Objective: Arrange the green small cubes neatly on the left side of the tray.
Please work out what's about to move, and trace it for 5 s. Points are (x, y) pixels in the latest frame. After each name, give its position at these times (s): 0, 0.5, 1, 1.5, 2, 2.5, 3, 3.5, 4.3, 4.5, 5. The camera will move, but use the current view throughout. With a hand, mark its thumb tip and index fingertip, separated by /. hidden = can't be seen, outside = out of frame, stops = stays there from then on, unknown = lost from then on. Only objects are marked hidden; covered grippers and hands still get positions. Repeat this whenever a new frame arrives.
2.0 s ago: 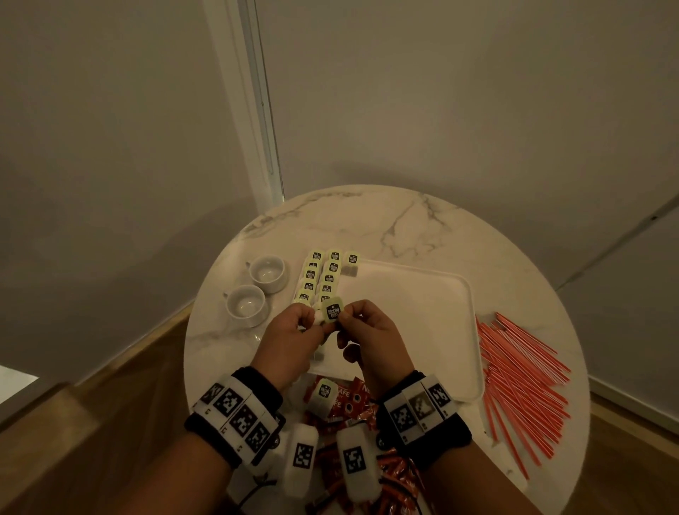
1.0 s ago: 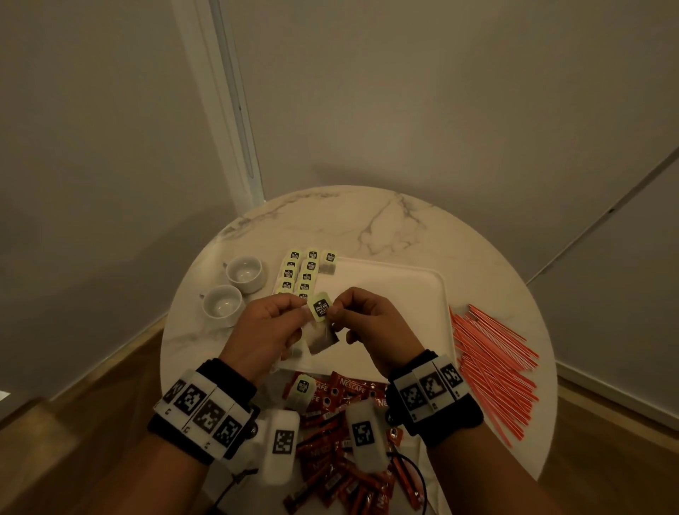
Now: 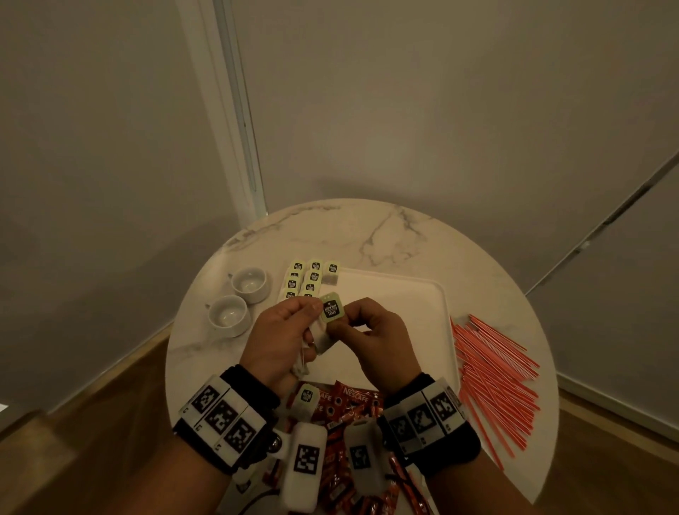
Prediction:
green-tagged tea bag: (331, 314) (334, 324) (339, 317) (352, 308) (338, 317) (332, 321) (339, 310) (339, 317) (330, 320) (329, 318) (327, 303)
green-tagged tea bag: (301, 364) (298, 371) (298, 373) (296, 372) (295, 371) (294, 370) (299, 366) (306, 367) (302, 357) (301, 354) (299, 348)
left hand: (316, 302)/(327, 306) (326, 311)/(337, 301) (320, 313)/(320, 306) (347, 319)/(347, 327) (327, 310)/(333, 323) (324, 310)/(330, 316) (326, 302)/(335, 302) (333, 306)/(342, 308) (326, 300)/(330, 303) (323, 297)/(329, 299) (317, 290)/(324, 290)
right hand: (331, 325)/(337, 326) (341, 312)/(343, 320) (345, 306)/(349, 316) (359, 294)/(352, 298) (346, 308)/(340, 312) (343, 310)/(343, 317) (348, 320)/(355, 317) (349, 315)/(348, 321) (337, 326)/(348, 311) (333, 328)/(342, 317) (341, 308)/(346, 299)

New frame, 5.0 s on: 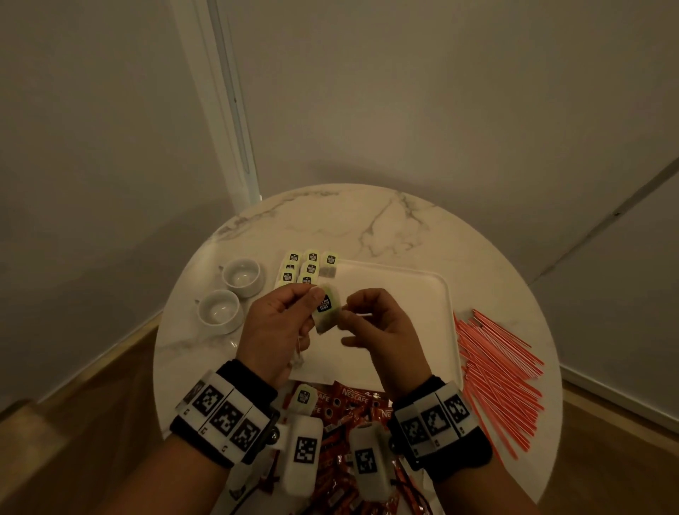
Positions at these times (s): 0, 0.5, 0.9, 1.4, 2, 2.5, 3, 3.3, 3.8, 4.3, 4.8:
green-tagged tea bag: (326, 307) (306, 314) (312, 317) (309, 317) (320, 329) (322, 318) (316, 306) (321, 314) (313, 310) (319, 279) (327, 273)
green-tagged tea bag: (296, 357) (276, 358) (283, 362) (287, 367) (291, 370) (295, 372) (291, 358) (292, 363) (286, 356) hidden hidden
left hand: (316, 292)/(323, 292) (303, 297)/(311, 294) (308, 295)/(315, 295) (299, 301)/(311, 306) (316, 310)/(323, 316) (314, 304)/(323, 305) (299, 292)/(309, 295) (314, 297)/(322, 296) (305, 297)/(314, 299) (309, 305)/(308, 301) (283, 340)/(293, 328)
right hand: (341, 312)/(347, 302) (322, 321)/(321, 322) (331, 315)/(327, 324) (320, 321)/(325, 323) (331, 319)/(332, 324) (322, 325)/(323, 329) (334, 340)/(333, 346) (328, 316)/(328, 309) (324, 308)/(322, 305) (326, 279)/(331, 279) (331, 276)/(333, 272)

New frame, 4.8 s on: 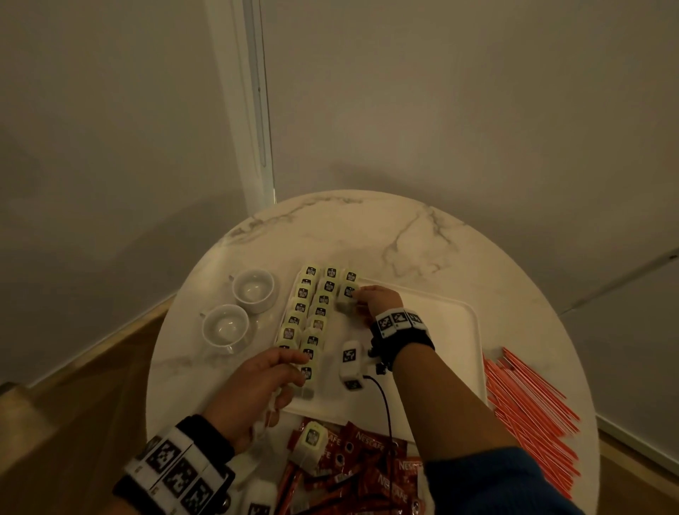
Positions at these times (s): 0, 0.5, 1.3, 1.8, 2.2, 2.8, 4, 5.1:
green-tagged tea bag: hidden hidden (301, 358) (345, 329) (340, 338) (355, 356) (355, 345) (379, 343)
left hand: (298, 377)/(309, 363) (285, 368)/(303, 351) (302, 336)/(310, 288) (336, 337)/(332, 331) (328, 334)/(342, 326) (338, 352)/(355, 337) (312, 332)/(319, 325) (339, 445)/(349, 424)
right hand: (351, 297)/(354, 294) (350, 296)/(351, 295) (298, 370)/(308, 368) (348, 337)/(359, 347) (348, 354)/(365, 331) (358, 338)/(361, 320) (363, 347)/(359, 339) (386, 335)/(371, 329)

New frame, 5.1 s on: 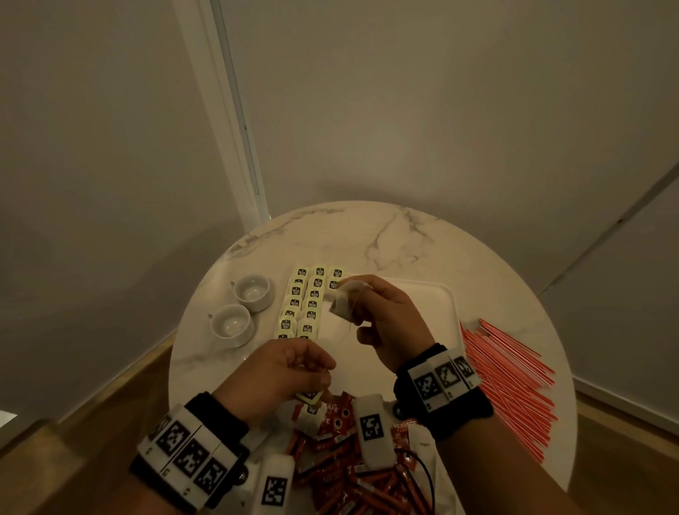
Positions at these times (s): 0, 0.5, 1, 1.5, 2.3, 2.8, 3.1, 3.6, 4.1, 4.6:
green-tagged tea bag: (346, 302) (343, 301) (340, 303) (335, 324) (342, 330) (343, 334) (336, 330) (336, 310) (331, 310) (328, 321)
left hand: (323, 385)/(330, 369) (319, 380)/(324, 367) (336, 373)/(341, 372) (315, 303)/(323, 287) (315, 311)/(328, 305) (315, 309)/(324, 310) (319, 310)/(331, 305) (326, 298)/(332, 302) (320, 315)/(316, 292) (323, 336)/(311, 320)
right hand: (351, 294)/(338, 291) (347, 294)/(346, 288) (341, 294)/(333, 287) (333, 314)/(326, 316) (341, 310)/(331, 319) (343, 314)/(326, 315) (339, 315)/(323, 320) (343, 299)/(333, 308) (337, 297)/(333, 299) (332, 319)/(333, 314)

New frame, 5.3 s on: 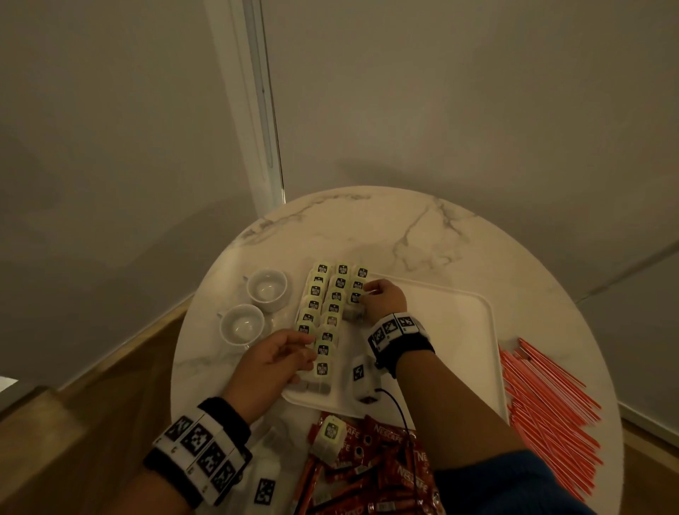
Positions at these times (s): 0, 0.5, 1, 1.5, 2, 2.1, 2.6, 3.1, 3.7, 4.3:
green-tagged tea bag: (330, 436) (330, 436) (330, 436) (330, 436) (330, 436) (330, 436) (328, 436) (325, 439) (317, 450) (351, 330)
green-tagged tea bag: hidden (246, 422) (246, 422) (246, 422) (246, 422) (246, 422) (251, 418) (258, 406) (292, 392) (309, 375)
left hand: (303, 355)/(311, 343) (263, 352)/(273, 342) (258, 357)/(268, 348) (259, 359)/(269, 349) (260, 359)/(269, 351) (258, 363)/(267, 355) (244, 418)/(266, 380) (255, 408)/(254, 409) (298, 390)/(300, 367) (302, 368)/(304, 360)
right hand: (361, 299)/(363, 290) (350, 312)/(368, 317) (343, 311)/(363, 322) (352, 314)/(361, 323) (346, 319)/(361, 325) (347, 319)/(361, 326) (323, 438)/(337, 410) (318, 443)/(342, 417) (335, 445)/(334, 440) (358, 336)/(365, 327)

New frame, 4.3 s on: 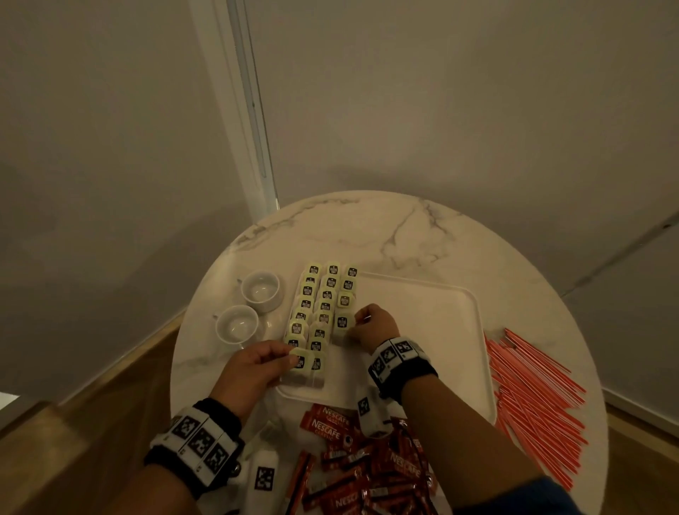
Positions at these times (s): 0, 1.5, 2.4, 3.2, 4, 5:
green-tagged tea bag: (299, 365) (310, 359) (330, 349) (341, 332) (341, 329) (339, 335)
left hand: (294, 360)/(296, 354) (308, 355)/(309, 349) (326, 346)/(327, 342) (328, 362)/(333, 353) (341, 380)/(352, 363) (214, 458)/(203, 406)
right hand: (349, 332)/(355, 322) (341, 346)/(345, 285) (339, 348)/(338, 349) (347, 334)/(357, 328) (347, 344)/(354, 341) (270, 464)/(247, 437)

